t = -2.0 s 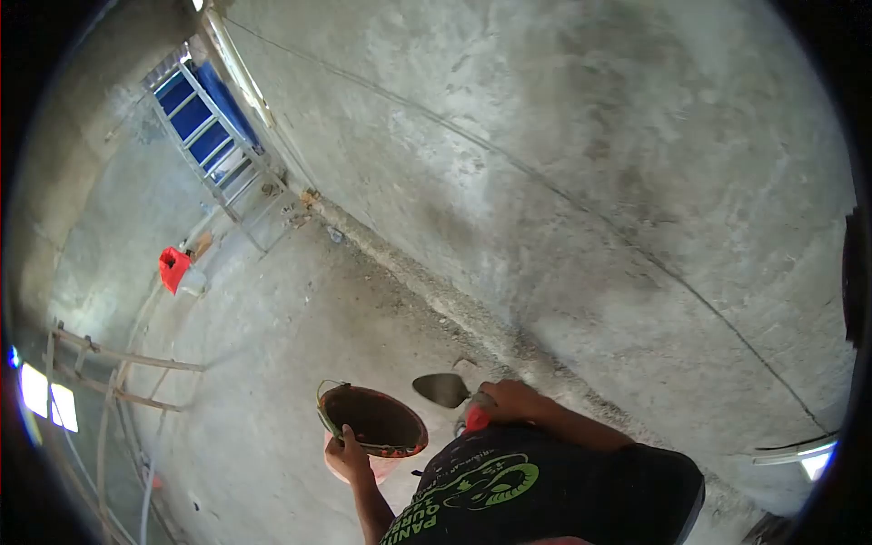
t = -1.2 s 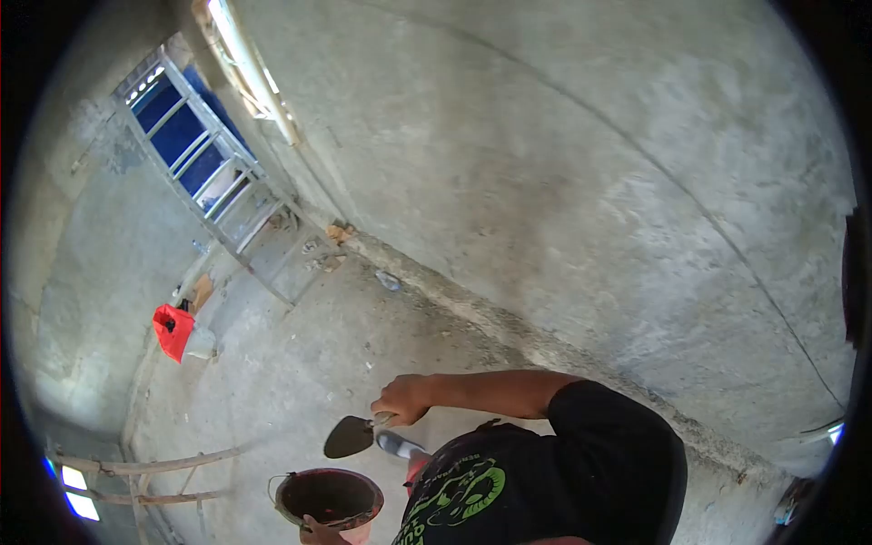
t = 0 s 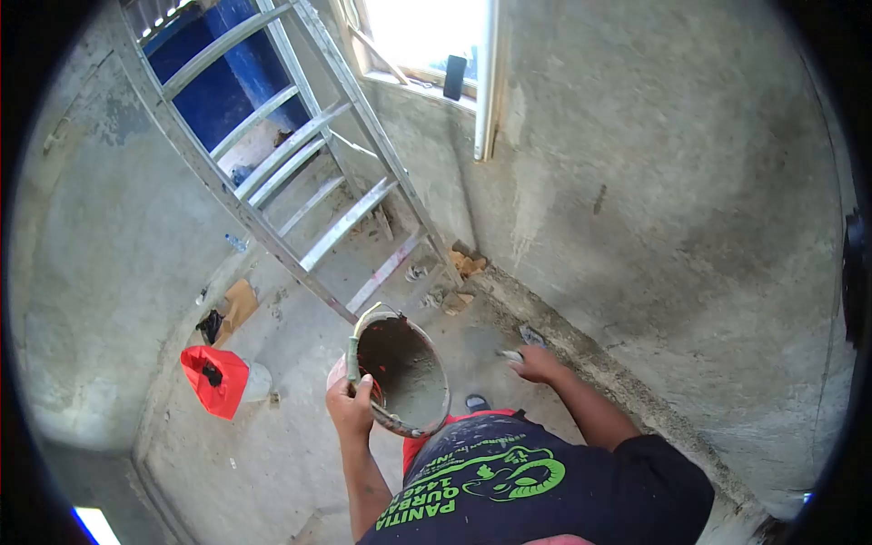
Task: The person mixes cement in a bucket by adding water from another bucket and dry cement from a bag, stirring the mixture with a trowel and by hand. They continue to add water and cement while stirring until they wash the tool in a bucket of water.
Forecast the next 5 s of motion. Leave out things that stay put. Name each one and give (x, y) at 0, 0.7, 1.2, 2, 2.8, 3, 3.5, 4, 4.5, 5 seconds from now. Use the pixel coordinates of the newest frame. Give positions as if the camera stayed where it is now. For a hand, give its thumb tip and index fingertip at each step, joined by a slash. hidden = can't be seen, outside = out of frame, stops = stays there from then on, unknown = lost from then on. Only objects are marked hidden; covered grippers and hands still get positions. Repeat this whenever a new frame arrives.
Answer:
cement-coated mixing bucket with yellow handle: (395, 375) (377, 238) (562, 281) (777, 405) hidden hidden hidden hidden hidden hidden
metal trowel: (490, 347) (550, 453) (609, 426) (661, 494) outside (715, 543) outside outside outside hidden
left hand: (364, 379)/(363, 387) (385, 250)/(375, 256) (538, 274)/(529, 279) (760, 359)/(756, 358) (796, 457)/(792, 458) (792, 471)/(786, 473) (776, 501)/(770, 498) unknown
right hand: (510, 367)/(520, 361) (532, 461)/(535, 471) (582, 436)/(577, 441) (649, 504)/(645, 512) outside outside outside outside outside unknown

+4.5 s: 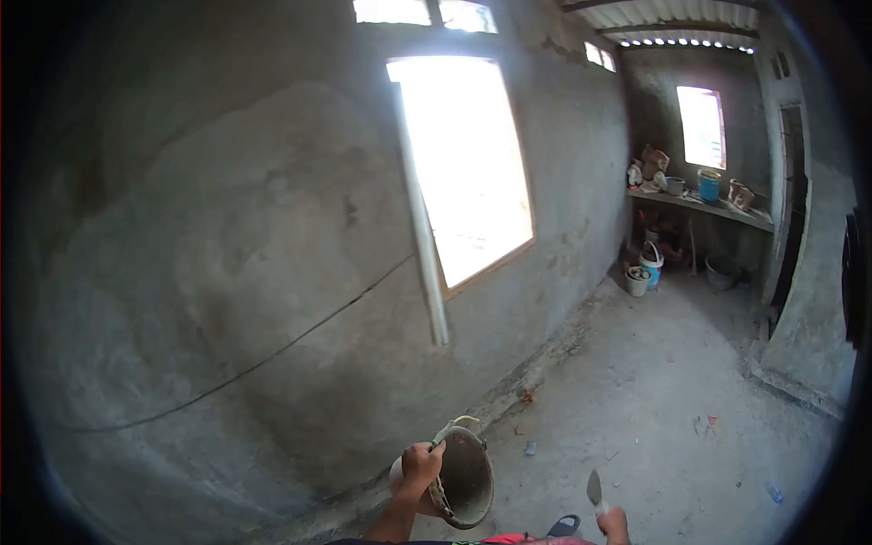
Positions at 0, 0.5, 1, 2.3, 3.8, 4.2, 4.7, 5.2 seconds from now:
cement-coated mixing bucket with yellow handle: (456, 477) (614, 375) (674, 326) (714, 231) (726, 202) stops
metal trowel: (595, 493) (672, 465) (726, 436) (760, 299) (740, 188) (728, 193) stops
left hand: (443, 443)/(436, 456) (588, 354)/(586, 367) (652, 309)/(652, 319) (699, 222)/(700, 230) (716, 196)/(716, 201) (706, 170)/(705, 169) (699, 188)/(701, 190) (706, 188)/(707, 190)
right hand: (599, 517)/(609, 516) (659, 489)/(669, 491) (727, 452)/(730, 457) (763, 306)/(765, 310) (745, 189)/(746, 188) stops

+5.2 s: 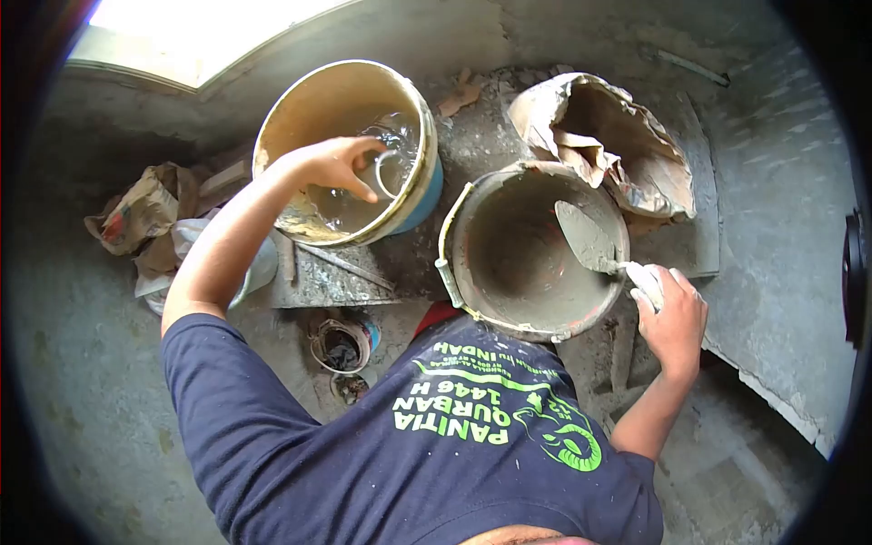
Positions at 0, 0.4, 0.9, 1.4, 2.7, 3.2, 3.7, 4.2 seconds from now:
metal trowel: (597, 247) (594, 248) (606, 259) (605, 280) (575, 273) (572, 267) (569, 272) (582, 273)
clear plastic cup: (392, 172) (389, 149) (448, 205) (552, 267) (364, 175) (361, 155) (505, 271) (556, 260)
left hand: (372, 201)/(388, 150) (397, 181)/(411, 144) (440, 282)/(471, 156) (525, 285)/(568, 239) (349, 203)/(365, 158) (371, 195)/(379, 134) (474, 289)/(520, 233) (522, 272)/(556, 228)
right hand: (641, 295)/(653, 271) (637, 294)/(649, 271) (647, 301)/(657, 281) (642, 314)/(651, 292) (625, 297)/(619, 278) (623, 298)/(621, 275) (618, 297)/(616, 278) (612, 291)/(608, 274)

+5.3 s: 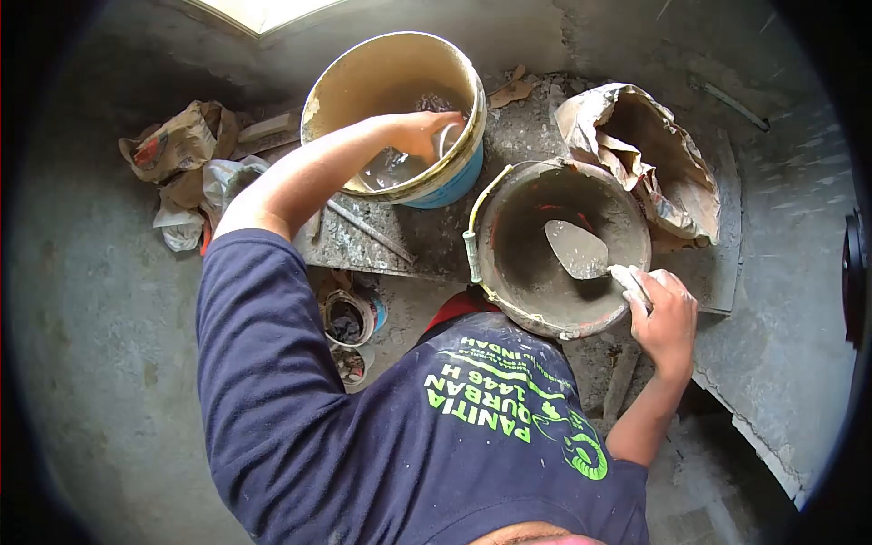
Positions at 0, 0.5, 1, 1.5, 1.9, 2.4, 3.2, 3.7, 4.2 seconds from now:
cement-coated mixing bucket with yellow handle: (561, 248) (561, 248) (561, 248) (561, 248) (561, 248) (561, 248) (572, 249) (593, 279) (584, 268)
metal trowel: (587, 258) (606, 246) (615, 264) (626, 254) (621, 260) (628, 277) (609, 296) (618, 304) (603, 278)
clear plastic cup: (448, 140) (374, 121) (516, 214) (544, 192) (484, 176) (367, 113) (420, 95) stops
left hand: (434, 166)/(465, 123) (424, 168)/(432, 86) (545, 263)/(582, 201) (583, 240)/(585, 191) (549, 236)/(504, 195) (424, 128)/(371, 89) (512, 189)/(499, 214) (569, 223)/(552, 233) (556, 203)/(541, 208)
right hand: (635, 295)/(639, 273) (644, 285)/(647, 267) (647, 294)/(650, 279) (654, 272)/(659, 266) (657, 271)/(657, 263) (662, 292)/(667, 286) (647, 333)/(655, 312) (640, 326)/(645, 323) (628, 301)/(629, 290)

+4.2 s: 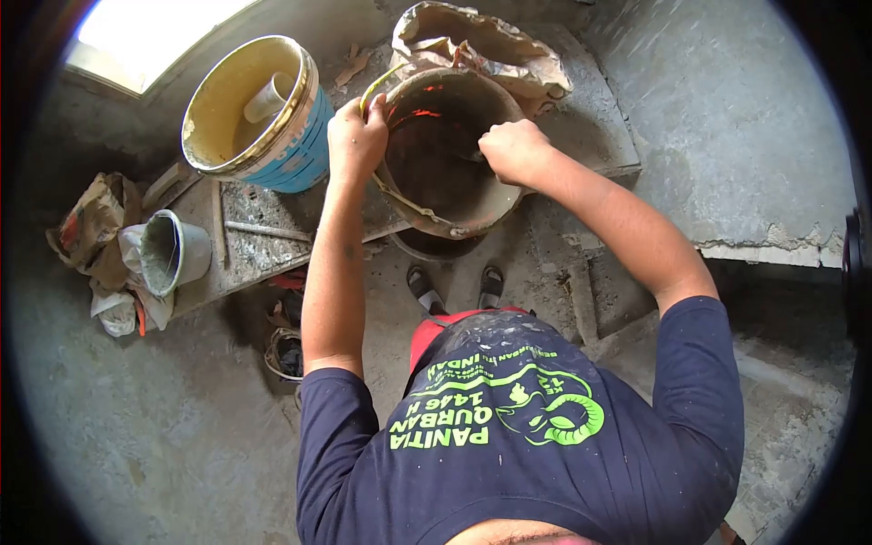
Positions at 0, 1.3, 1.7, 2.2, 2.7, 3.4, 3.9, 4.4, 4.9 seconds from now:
cement-coated mixing bucket with yellow handle: (447, 154) (443, 151) (442, 155) (449, 156) (448, 155) (441, 165) (434, 157) (425, 160) (399, 230)
metal trowel: (471, 155) (431, 167) (458, 144) (443, 179) (429, 166) (470, 181) (461, 182) (437, 152) (449, 191)
left hand: (382, 98)/(377, 113) (364, 107)/(360, 124) (367, 108)/(362, 129) (375, 109)/(371, 126) (377, 111)/(373, 124) (381, 103)/(361, 128) (379, 92)/(361, 113) (358, 111)/(351, 136) (303, 262)/(320, 252)
right hand: (506, 163)/(503, 156) (451, 176)/(450, 168) (494, 158)/(491, 146) (461, 174)/(477, 177) (444, 177)/(453, 178) (497, 191)/(500, 184) (487, 184)/(491, 182) (467, 153)/(466, 154) (494, 192)/(486, 183)

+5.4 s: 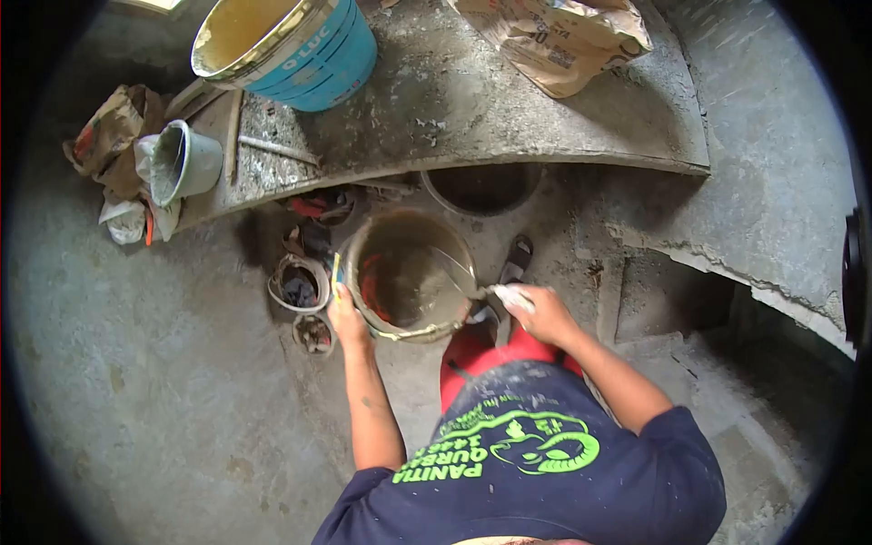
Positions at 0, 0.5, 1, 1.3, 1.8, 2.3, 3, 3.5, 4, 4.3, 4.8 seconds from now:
cement-coated mixing bucket with yellow handle: (410, 274) (445, 232) (415, 242) (411, 253) (406, 255) (414, 259) (425, 354) (380, 342) (375, 198) (418, 108) (427, 93)
metal trowel: (471, 283) (489, 246) (439, 239) (426, 246) (420, 251) (436, 258) (457, 346) (440, 335) (482, 196) (467, 98) (478, 143)
left hand: (339, 282)/(356, 275) (409, 234)/(417, 238) (381, 248)/(388, 247) (385, 258)/(391, 265) (381, 258)/(384, 271) (401, 264)/(405, 272) (400, 369)/(405, 370) (335, 354)/(339, 345) (282, 174)/(295, 177) (338, 84)/(346, 99) (369, 41)/(356, 72)
right hand: (509, 302)/(506, 289) (509, 263)/(511, 259) (457, 241)/(453, 231) (438, 247)/(438, 241) (427, 249)/(427, 247) (443, 262)/(442, 255) (483, 348)/(476, 330) (485, 356)/(481, 327) (557, 240)/(554, 199) (537, 105)/(525, 89) (519, 117)/(519, 113)

